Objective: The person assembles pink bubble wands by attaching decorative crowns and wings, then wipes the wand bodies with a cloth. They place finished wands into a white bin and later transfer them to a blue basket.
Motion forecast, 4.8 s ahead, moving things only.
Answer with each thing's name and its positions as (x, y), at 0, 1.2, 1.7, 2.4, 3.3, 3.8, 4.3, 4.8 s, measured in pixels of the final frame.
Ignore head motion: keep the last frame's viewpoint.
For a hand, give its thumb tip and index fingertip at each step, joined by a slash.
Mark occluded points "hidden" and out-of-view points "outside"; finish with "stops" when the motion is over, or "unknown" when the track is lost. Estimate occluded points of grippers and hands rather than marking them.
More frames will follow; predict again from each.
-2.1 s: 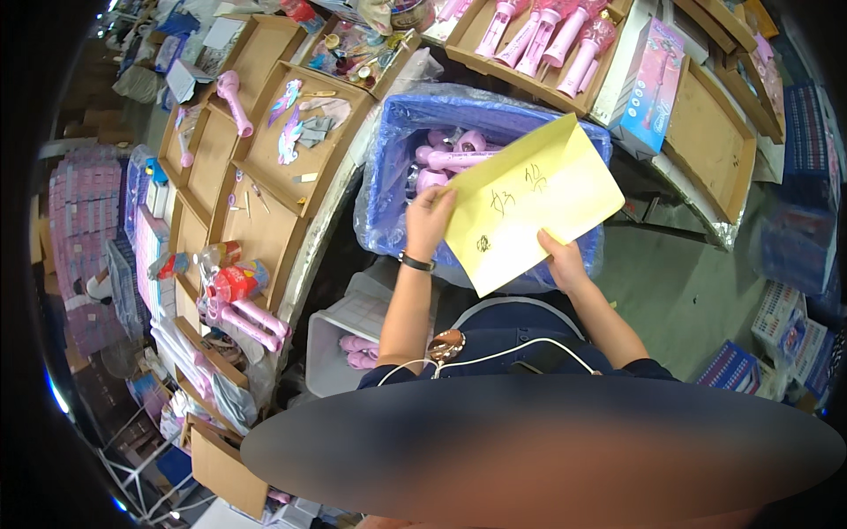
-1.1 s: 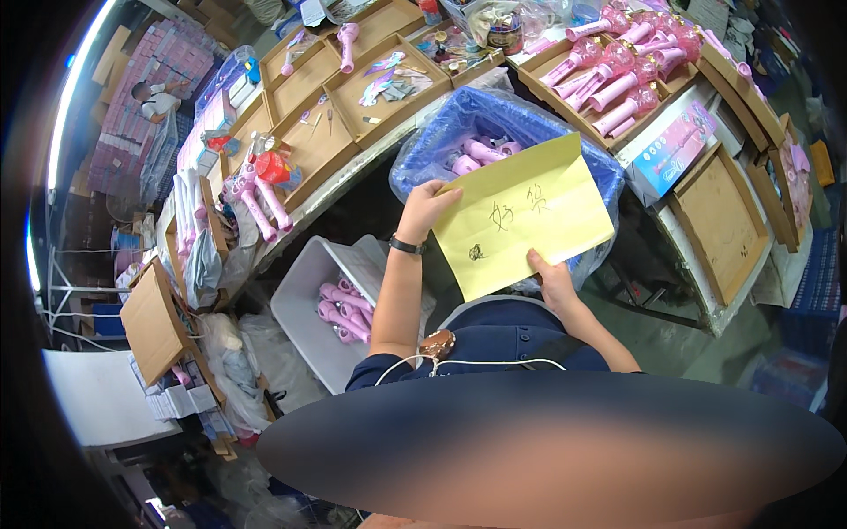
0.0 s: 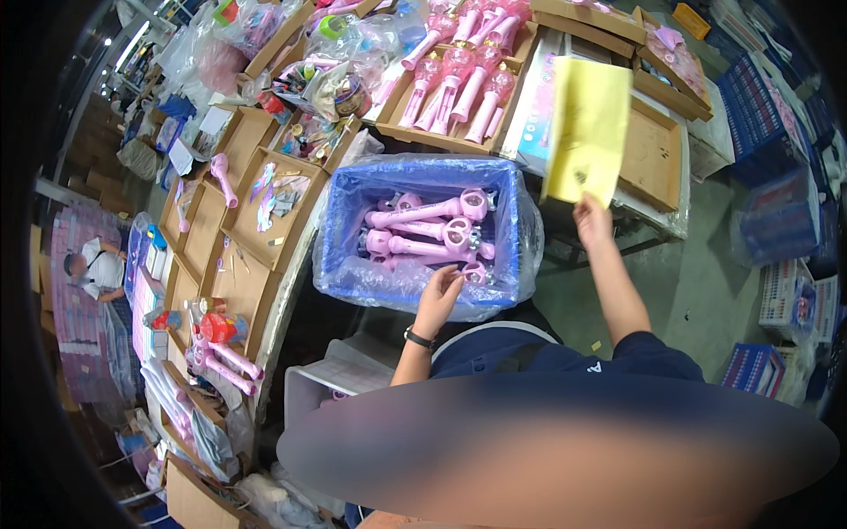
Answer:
yellow paper with handwriting: (588, 130) (316, 248) (239, 267) (239, 279) stops
pink bubble wand: (430, 210) (430, 210) (430, 210) (430, 210) (430, 214) (420, 240) (289, 288) (233, 300)
left hand: (460, 282)/(455, 267) (405, 333)/(405, 336) (333, 381)/(340, 383) (342, 310)/(342, 309) (431, 292)/(425, 283) (354, 260)/(352, 253) (324, 324)/(313, 323) (258, 311)/(251, 314)
right hand: (585, 194)/(583, 195) (370, 267)/(371, 264) (273, 279)/(274, 278) (438, 247)/(442, 245) (440, 214)/(434, 225) (434, 230)/(439, 246) (388, 237)/(389, 223) (429, 230)/(427, 212)

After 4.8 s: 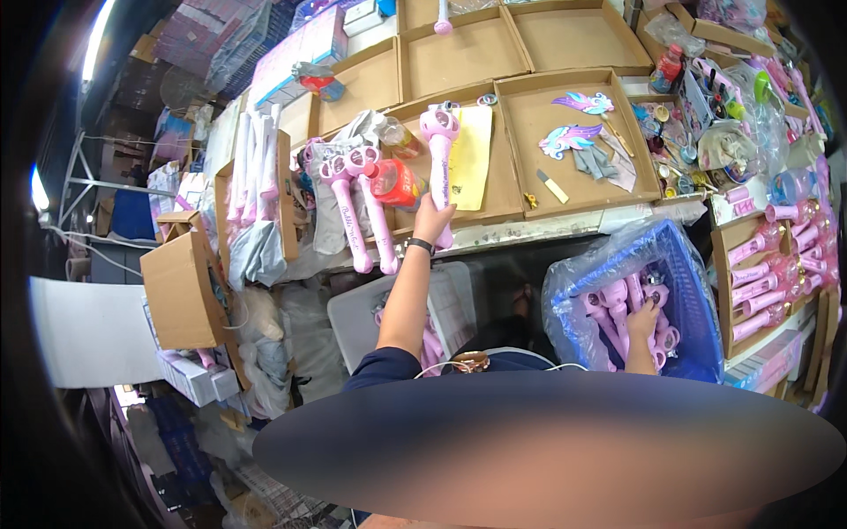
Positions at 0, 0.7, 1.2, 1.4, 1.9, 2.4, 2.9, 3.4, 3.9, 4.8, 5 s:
yellow paper with handwriting: (471, 156) (465, 140) (582, 144) (575, 147) (580, 151) stops
pink bubble wand: hidden hidden (638, 308) (647, 335) (497, 181) (469, 175) stops
pair of pink bubble wands: (361, 208) (361, 208) (361, 208) (361, 208) (364, 204) (361, 201) (330, 195) (552, 146) (574, 159) (565, 166) (565, 166)
pink bubble wand: hidden hidden hidden hidden hidden hidden hidden (635, 337) (616, 321) (600, 345) (539, 301)
left hand: (453, 207)/(438, 195) (471, 183)/(471, 184) (582, 182)/(584, 176) (584, 202)/(588, 183) (402, 233)/(380, 235) (389, 230)/(377, 236) (378, 257)/(358, 255) (559, 185)/(541, 184) (585, 200)/(567, 182) (559, 391)/(558, 384) (511, 391)/(512, 360)
right hand: (635, 312)/(649, 299) (635, 317)/(647, 308) (638, 331)/(652, 316) (646, 344)/(658, 330) (497, 210)/(495, 208) (476, 194)/(463, 186) (574, 334)/(573, 328) (605, 380)/(608, 376) (622, 358)/(626, 355) (627, 357)/(641, 353) (626, 364)/(637, 356)

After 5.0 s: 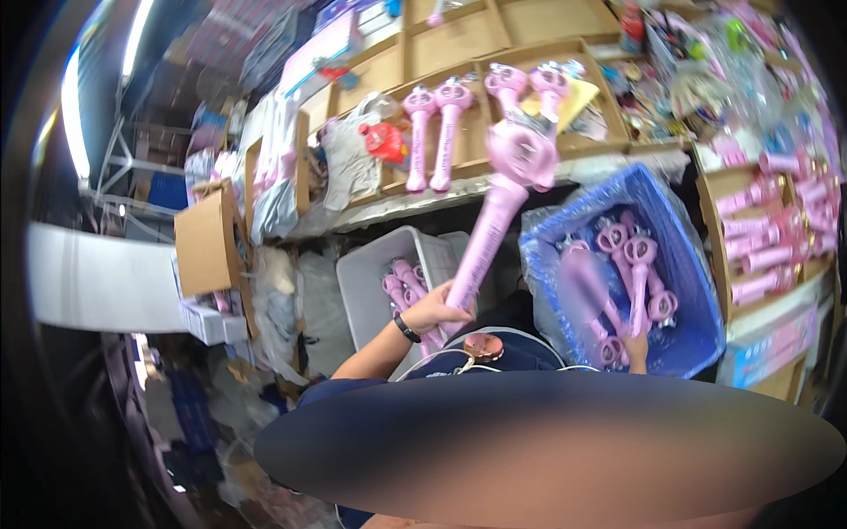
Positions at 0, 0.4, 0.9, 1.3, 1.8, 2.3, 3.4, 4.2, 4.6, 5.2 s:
pink bubble wand: (492, 225) (352, 180) stops
pink bubble wand: (639, 284) (651, 272) (582, 179) (368, 141) (329, 163) (334, 165) (337, 180) stops
pink bubble wand: hidden hidden hidden hidden hidden (591, 279) (611, 262) (338, 172) (373, 135) (368, 152)
left hand: (468, 317)/(474, 289) (382, 224)/(372, 217) (395, 191)/(381, 184) (405, 185)/(396, 172) (351, 191)/(335, 193) (352, 188)/(335, 184) (581, 338)/(588, 330) (355, 223)/(346, 221) (385, 176)/(377, 179) (473, 226)/(466, 182)
right hand: (622, 335)/(636, 330) (622, 333)/(634, 324) (555, 263)/(569, 250) (452, 233)/(447, 196) (523, 255)/(530, 243) (591, 301)/(599, 294) (595, 295)/(594, 285) (597, 308)/(601, 307) (630, 306)/(643, 298) (516, 205)/(505, 194)

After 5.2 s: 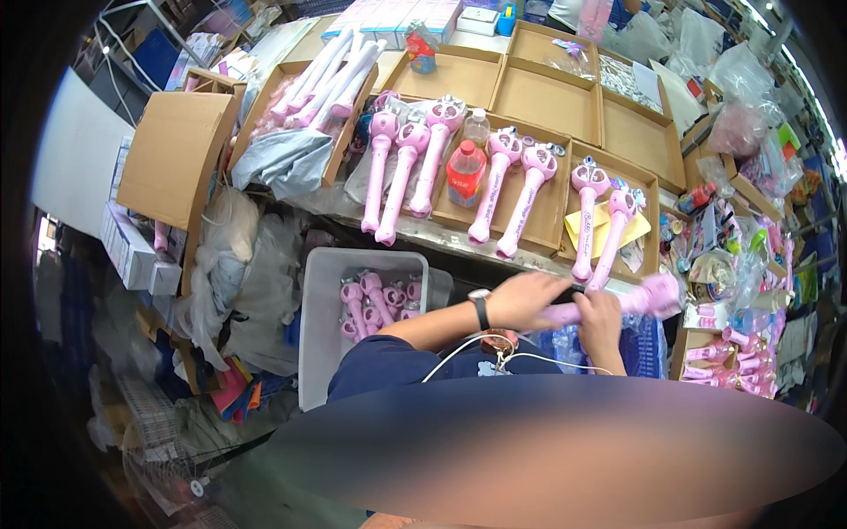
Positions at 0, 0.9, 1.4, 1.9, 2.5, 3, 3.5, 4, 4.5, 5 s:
pink bubble wand: (615, 304) (394, 137) stops
pink bubble wand: (589, 380) (589, 380) (591, 374) (576, 363) (631, 361) (565, 288) (420, 154) (421, 139) (421, 141) (421, 149)
pink bubble wand: (611, 379) (611, 379) (611, 379) (611, 379) (611, 379) (590, 372) (588, 395) (584, 426) (667, 334) (545, 202)
left hand: (549, 317)/(562, 275) (385, 184)/(365, 170) (370, 205)/(354, 184) (473, 328)/(472, 321) (583, 407)/(587, 387) (516, 351)/(514, 320) (418, 236)/(403, 219) (412, 189)/(396, 179) (415, 192)/(393, 177) (422, 224)/(402, 208)
right hand: (585, 312)/(582, 299) (582, 380)/(585, 376) (576, 398)/(581, 395) (567, 385)/(577, 381) (633, 380)/(613, 354) (599, 355)/(593, 361) (586, 400)/(585, 401) (587, 423)/(595, 418) (637, 366)/(668, 351) (526, 255)/(529, 253)

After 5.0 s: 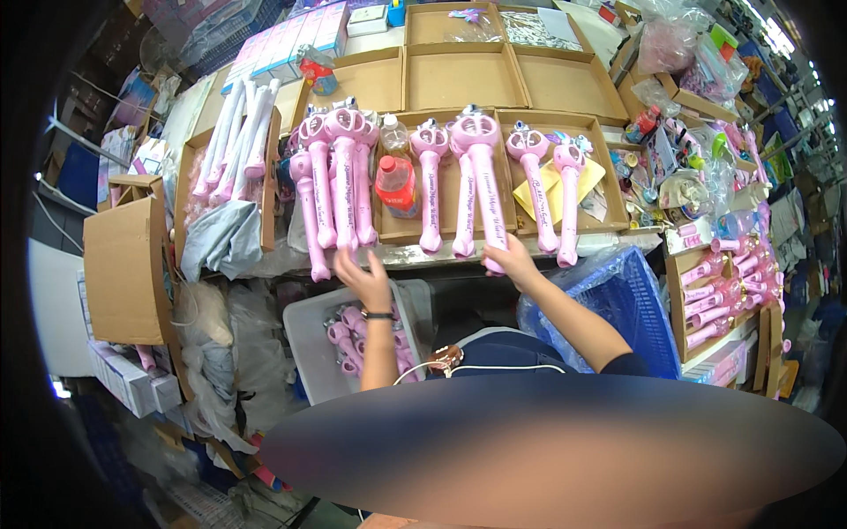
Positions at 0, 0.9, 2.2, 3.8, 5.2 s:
pair of pink bubble wands: (555, 196) (554, 191) (554, 188) (554, 190) (635, 271)
pink bubble wand: (344, 179) (344, 179) (345, 218) (348, 161) (367, 162)
pink bubble wand: (486, 189) (452, 200) stops
left hand: (373, 253)/(348, 246) (445, 272)/(453, 271) (332, 297)/(348, 289) (351, 209)/(339, 208) (350, 206)/(326, 196)
right hand: (485, 249)/(487, 244) (554, 226)/(560, 223) (538, 246)/(557, 234) (536, 245)/(555, 235) (607, 348)/(609, 329)

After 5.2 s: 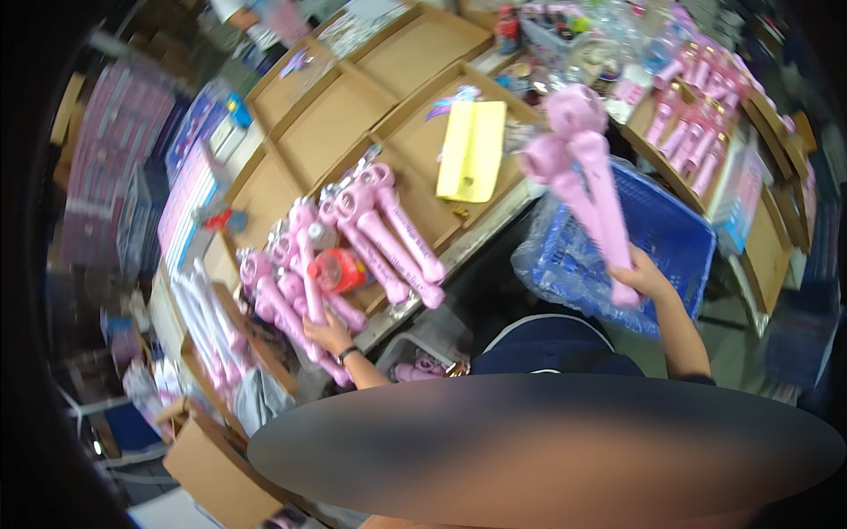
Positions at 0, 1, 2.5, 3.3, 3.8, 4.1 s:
pair of pink bubble wands: (589, 192) (615, 253) hidden hidden hidden hidden
pink bubble wand: (308, 264) (305, 275) (305, 275) (289, 283) (314, 294) (324, 282)
left hand: (325, 307)/(303, 314) (407, 403)/(379, 404) (377, 356)/(354, 356) (339, 311)/(313, 313) (359, 321)/(338, 327) (366, 318)/(348, 321)
right hand: (613, 276)/(607, 252) (647, 286)/(648, 270) (554, 233)/(552, 228) (330, 239)/(320, 228) (335, 241)/(328, 219) (414, 254)/(407, 244)

